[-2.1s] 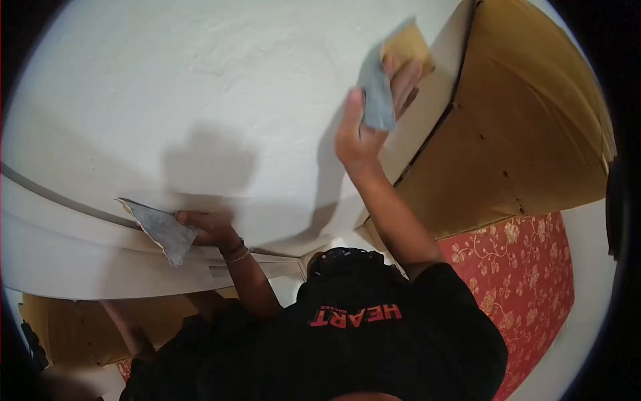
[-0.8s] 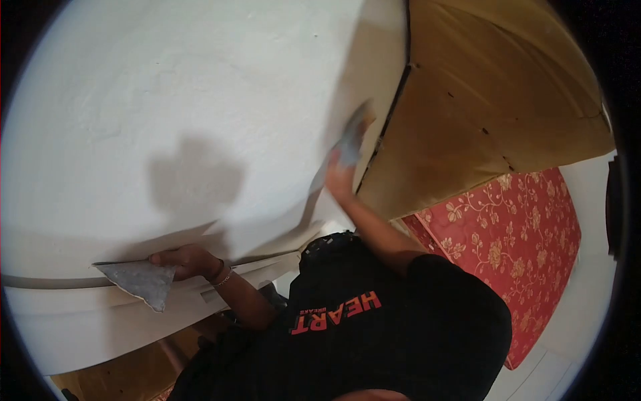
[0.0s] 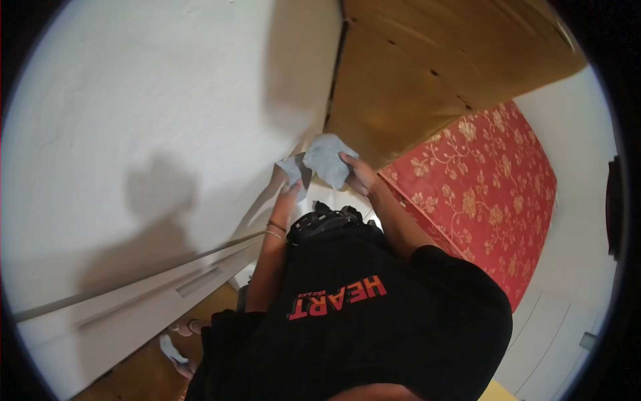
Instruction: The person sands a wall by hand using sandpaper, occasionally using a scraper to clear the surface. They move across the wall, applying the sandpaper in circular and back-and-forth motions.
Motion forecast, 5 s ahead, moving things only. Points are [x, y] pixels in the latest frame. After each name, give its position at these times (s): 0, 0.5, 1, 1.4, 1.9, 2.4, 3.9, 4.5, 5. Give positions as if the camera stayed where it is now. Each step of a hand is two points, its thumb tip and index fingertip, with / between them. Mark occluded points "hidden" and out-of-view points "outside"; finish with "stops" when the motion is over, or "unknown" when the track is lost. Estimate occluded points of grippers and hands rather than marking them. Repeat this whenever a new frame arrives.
torn sandpaper sheet, grey with yellow printed back: [290, 172] [358, 219] [344, 233] [420, 239] [479, 262] [508, 279] [515, 300] [525, 302] [539, 261]
folded sandpaper sheet, grey with yellow back: [329, 159] [379, 210] [436, 302] [432, 322] [444, 339] [461, 354] [539, 323] [560, 288] [556, 288]
grey sliding door with wooden edge: [546, 346] [546, 346] [546, 346] [546, 346] [546, 346] [546, 346] [546, 346] [586, 321] [584, 318]
left hand: [300, 181]/[300, 182] [364, 214]/[372, 208] [356, 229]/[353, 227] [420, 243]/[419, 240] [478, 264]/[475, 260] [507, 282]/[506, 279] [519, 296]/[516, 292] [529, 298]/[524, 300] [542, 259]/[537, 259]
right hand: [340, 152]/[332, 148] [384, 230]/[381, 207] [433, 305]/[429, 305] [428, 322]/[424, 322] [443, 340]/[439, 339] [465, 359]/[461, 354] [538, 325]/[533, 328] [560, 293]/[559, 293] [555, 294]/[553, 294]

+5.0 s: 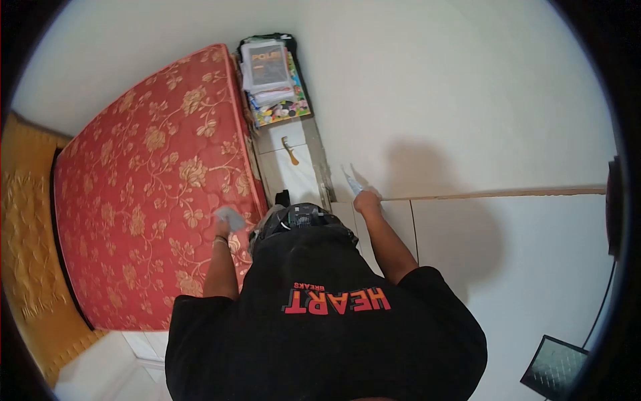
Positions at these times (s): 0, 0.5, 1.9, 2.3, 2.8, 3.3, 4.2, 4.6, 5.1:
torn sandpaper sheet, grey with yellow printed back: [230, 219] [242, 190] [260, 195] [306, 109] [417, 8] outside [496, 19] stops
folded sandpaper sheet, grey with yellow back: [354, 183] [359, 184] [374, 252] [391, 246] [433, 306] [561, 266] [565, 202] stops
grey sliding door with wooden edge: [511, 276] [524, 251] [507, 330] [570, 350] stops
left hand: [227, 213]/[227, 219] [240, 185]/[238, 191] [264, 192]/[257, 192] [313, 112]/[307, 113] [431, 34]/[423, 18] [494, 1]/outside [496, 48]/[510, 33] [495, 52]/[509, 38] unknown
right hand: [359, 200]/[362, 199] [361, 200]/[363, 201] [373, 259]/[376, 262] [389, 253]/[384, 252] [427, 279]/[426, 279] [546, 220]/[561, 246] [539, 188]/[568, 173] [543, 188]/[574, 181] [540, 185]/[569, 181]

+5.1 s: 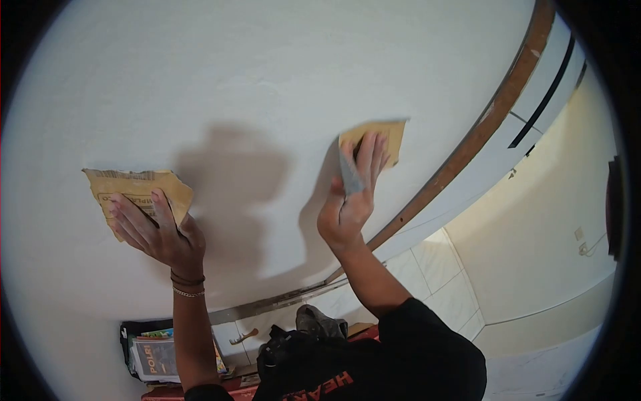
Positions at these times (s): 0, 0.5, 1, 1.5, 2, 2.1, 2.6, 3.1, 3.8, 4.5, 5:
torn sandpaper sheet, grey with yellow printed back: [136, 198] [139, 198] [139, 198] [38, 173] [41, 177] [44, 187] [110, 251] [98, 234] [105, 211] [143, 216] [92, 223]
folded sandpaper sheet, grey with yellow back: [371, 148] [376, 137] [385, 126] [462, 52] [457, 51] [457, 52] [441, 60] [439, 64] [404, 170] [318, 209] [331, 201]
right hand: [340, 176]/[346, 135] [345, 169]/[349, 130] [366, 146]/[382, 108] [421, 52]/[450, 27] [422, 50]/[450, 26] [422, 47]/[448, 22] [416, 56]/[427, 31] [410, 65]/[430, 33] [371, 181]/[395, 161] [308, 221]/[315, 197] [319, 213]/[327, 189]

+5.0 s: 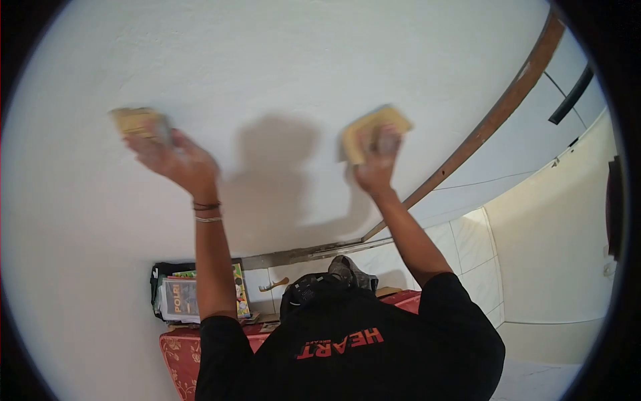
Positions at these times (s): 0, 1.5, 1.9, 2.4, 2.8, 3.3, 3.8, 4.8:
torn sandpaper sheet, grey with yellow printed back: [142, 126] [187, 118] [137, 136] [140, 156] [258, 260] [269, 334] [244, 232] [97, 174]
folded sandpaper sheet, grey with yellow back: [375, 132] [446, 107] [457, 114] [449, 120] [369, 235] [408, 271] [323, 213] [269, 123]
left hand: [182, 133]/[148, 122] [226, 128]/[196, 109] [187, 131]/[148, 130] [182, 158]/[152, 153] [263, 276]/[261, 268] [268, 337]/[269, 336] [236, 233]/[242, 233] [101, 168]/[97, 171]
right hand: [363, 144]/[371, 119] [402, 118]/[431, 100] [408, 124]/[432, 105] [414, 135]/[437, 122] [369, 251]/[368, 246] [403, 266]/[402, 271] [331, 208]/[328, 206] [246, 136]/[284, 118]

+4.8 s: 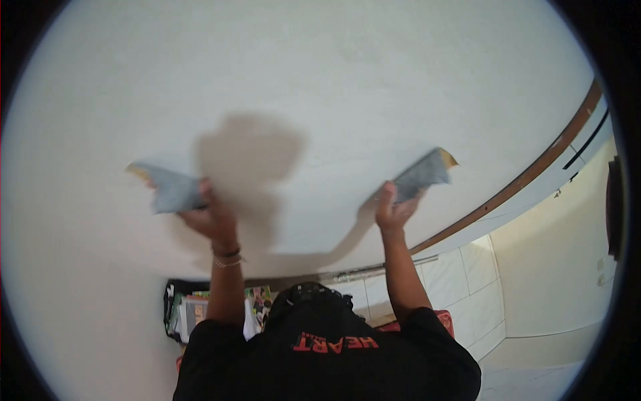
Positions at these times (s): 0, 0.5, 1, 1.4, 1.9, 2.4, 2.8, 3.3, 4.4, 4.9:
torn sandpaper sheet, grey with yellow printed back: [168, 187] [88, 195] [67, 199] [35, 160] [72, 79] outside outside hidden hidden hidden
folded sandpaper sheet, grey with yellow back: [424, 173] [415, 164] [487, 153] [525, 135] [546, 115] [541, 53] hidden hidden hidden hidden
left hand: [183, 180]/[165, 182] [106, 189]/[109, 183] [82, 187]/[84, 185] [75, 158]/[43, 172] [121, 76]/[78, 89] [201, 38]/outside outside unknown
right hand: [399, 180]/[435, 172] [383, 171]/[423, 163] [451, 156]/[464, 147] [475, 137]/[501, 130] [510, 105]/[540, 106] [490, 79]/[520, 55] unknown

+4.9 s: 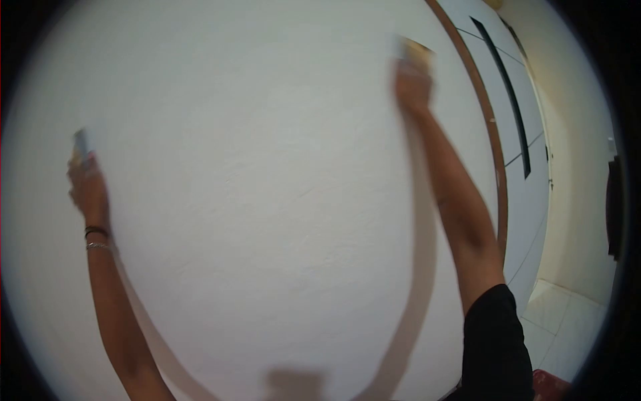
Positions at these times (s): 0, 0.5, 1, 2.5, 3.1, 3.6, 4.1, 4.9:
torn sandpaper sheet, grey with yellow printed back: [81, 148] [68, 184] [132, 118] [69, 259] [84, 261] [146, 210] [247, 190] [143, 292]
folded sandpaper sheet, grey with yellow back: [416, 54] [457, 65] [410, 52] [476, 107] [477, 121] [389, 124] [313, 189] [438, 173]
left hand: [91, 153]/[76, 155] [85, 176]/[86, 176] [145, 141]/[139, 141] [83, 250]/[82, 257] [102, 253]/[106, 252] [171, 226]/[155, 226] [258, 227]/[229, 203] [172, 300]/[158, 295]
right hand: [390, 63]/[404, 60] [445, 74]/[452, 64] [413, 76]/[416, 55] [456, 117]/[466, 116] [455, 139]/[462, 134] [400, 161]/[410, 134] [344, 216]/[336, 181] [427, 206]/[438, 188]

